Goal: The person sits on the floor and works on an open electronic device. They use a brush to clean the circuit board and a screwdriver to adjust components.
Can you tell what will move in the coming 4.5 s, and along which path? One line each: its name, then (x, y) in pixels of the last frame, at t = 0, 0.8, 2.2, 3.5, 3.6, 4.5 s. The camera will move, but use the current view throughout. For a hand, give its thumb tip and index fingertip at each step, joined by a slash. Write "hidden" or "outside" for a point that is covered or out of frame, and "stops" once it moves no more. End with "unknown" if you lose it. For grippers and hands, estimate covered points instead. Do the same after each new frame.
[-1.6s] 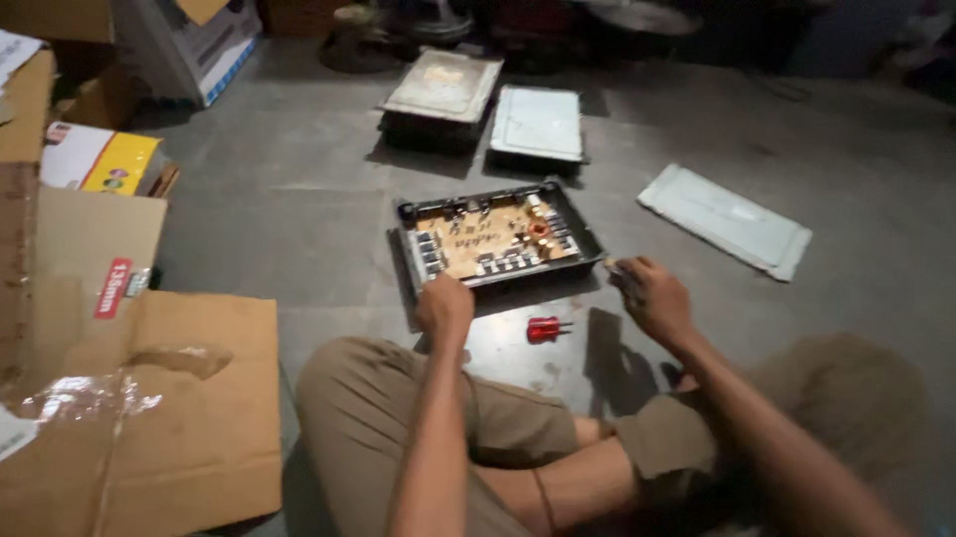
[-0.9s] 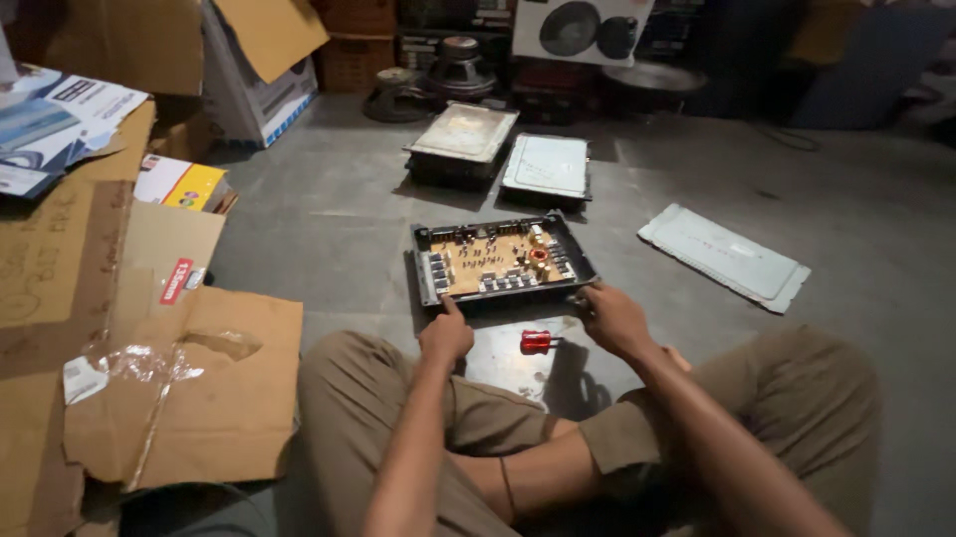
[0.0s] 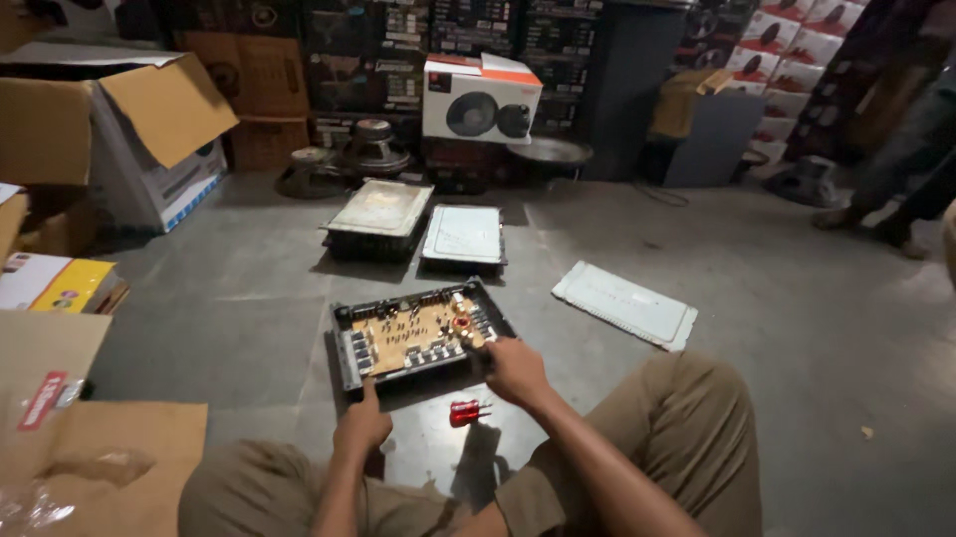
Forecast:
paintbrush with dark handle: (481, 354) (473, 365) (504, 286) (478, 295) (492, 285) (499, 289)
left hand: (378, 419)/(361, 375) (373, 393)/(355, 373) (367, 322)/(366, 330) (368, 334)/(366, 343) stops
right hand: (483, 365)/(482, 359) (479, 383)/(487, 374) (499, 297)/(508, 294) (462, 290)/(480, 305) (474, 279)/(479, 295) (484, 280)/(501, 298)

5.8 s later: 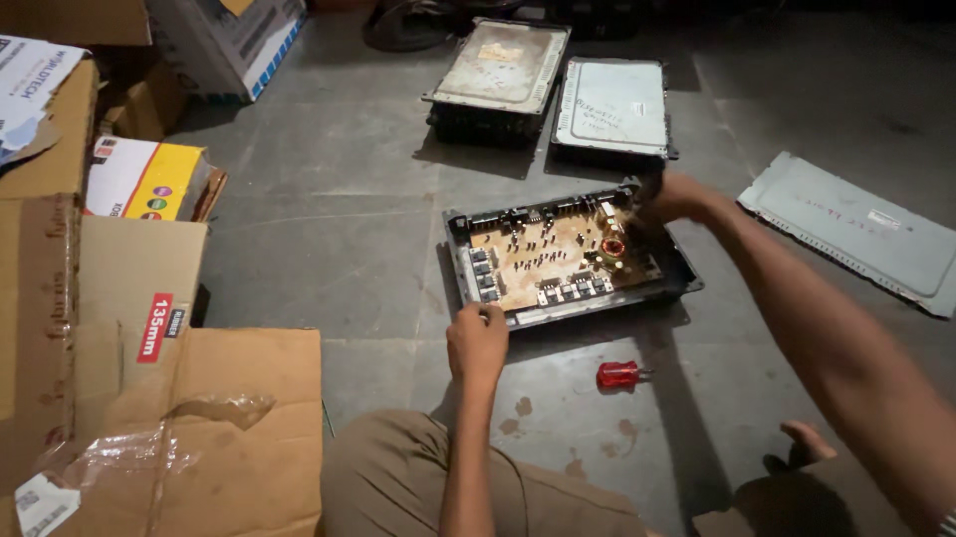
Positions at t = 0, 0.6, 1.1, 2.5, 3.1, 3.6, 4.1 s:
paintbrush with dark handle: (645, 201) (678, 217) (637, 258) (768, 242) (809, 288) stops
stubby red screwdriver: (620, 374) (620, 374) (620, 374) (620, 374) (620, 374) (564, 345) (560, 270)
left hand: (493, 305)/(490, 311) (494, 305)/(492, 310) (486, 304)/(484, 310) (471, 291)/(483, 308) (482, 307)/(491, 299) (499, 303)/(502, 300) (539, 318)/(541, 314)
right hand: (632, 211)/(636, 206) (662, 227)/(672, 237) (623, 257)/(635, 265) (766, 217)/(761, 224) (622, 283)/(631, 296) (555, 323)/(556, 324) (551, 284)/(549, 245)

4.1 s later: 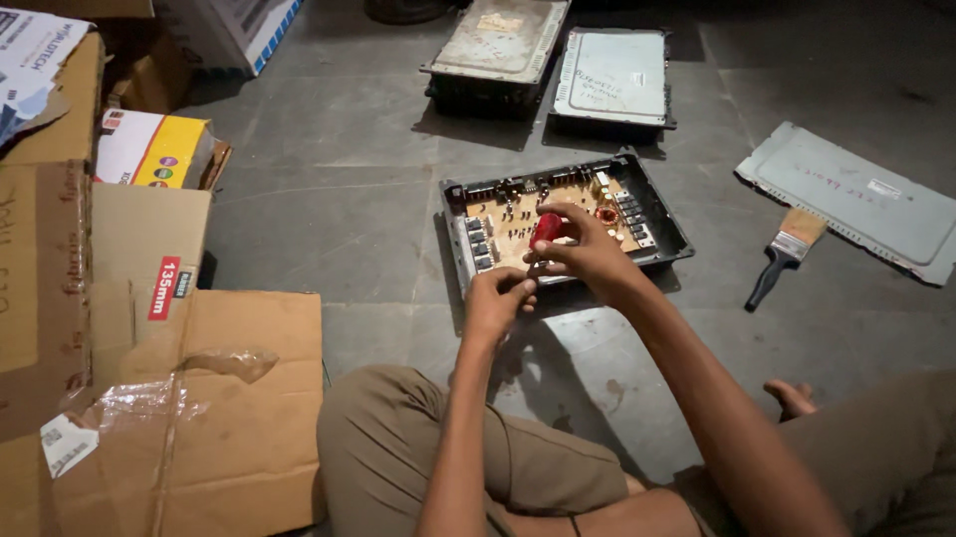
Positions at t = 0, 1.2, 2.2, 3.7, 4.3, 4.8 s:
stubby red screwdriver: (545, 233) (542, 234) (540, 233) (553, 238) (633, 222) (613, 226)
left hand: (530, 284)/(532, 281) (516, 279)/(523, 279) (514, 276)/(521, 278) (516, 270)/(503, 277) (499, 255)/(502, 285) (496, 256)/(501, 283)
right hand: (539, 248)/(539, 213) (533, 251)/(538, 214) (533, 254)/(530, 213) (529, 265)/(546, 218) (607, 228)/(644, 193) (613, 246)/(614, 203)

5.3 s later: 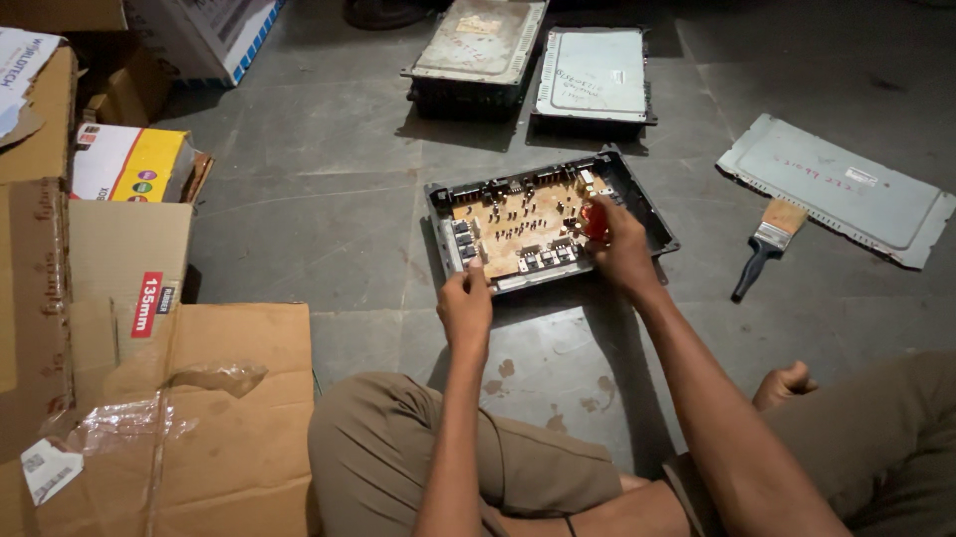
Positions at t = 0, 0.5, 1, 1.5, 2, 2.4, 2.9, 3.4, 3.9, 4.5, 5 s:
right hand: (591, 246)/(593, 197) (590, 242)/(592, 197) (592, 244)/(594, 201) (590, 247)/(593, 201) (592, 243)/(596, 200) (595, 249)/(591, 198) (588, 224)/(595, 215) (584, 235)/(586, 222) (588, 226)/(594, 211) (582, 230)/(579, 216) (582, 226)/(586, 206)

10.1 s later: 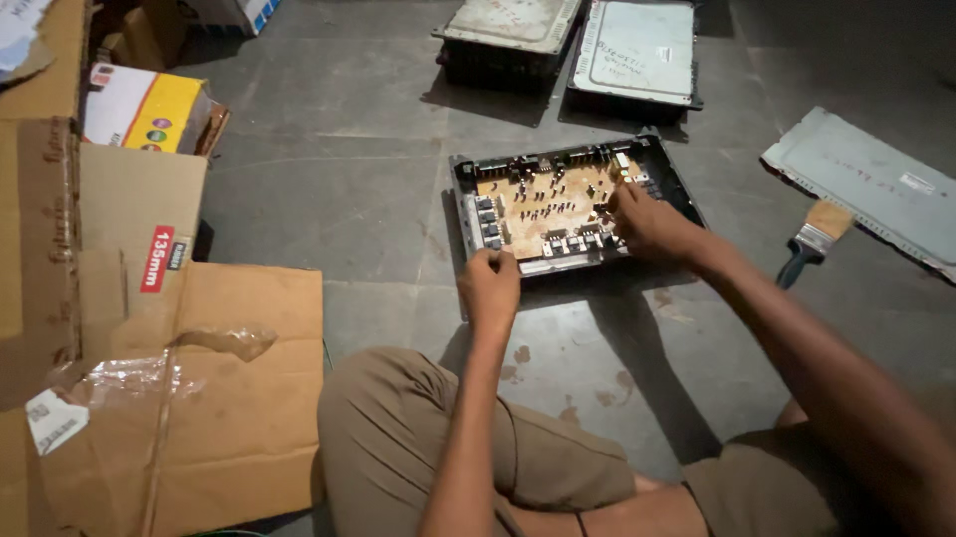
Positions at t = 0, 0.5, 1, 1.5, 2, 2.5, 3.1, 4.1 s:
right hand: (611, 224)/(612, 194) (613, 216)/(615, 202) (609, 224)/(627, 202) (615, 220)/(632, 202) (630, 222)/(643, 211) (626, 231)/(627, 208) (623, 221)/(626, 207) (614, 223)/(636, 209)

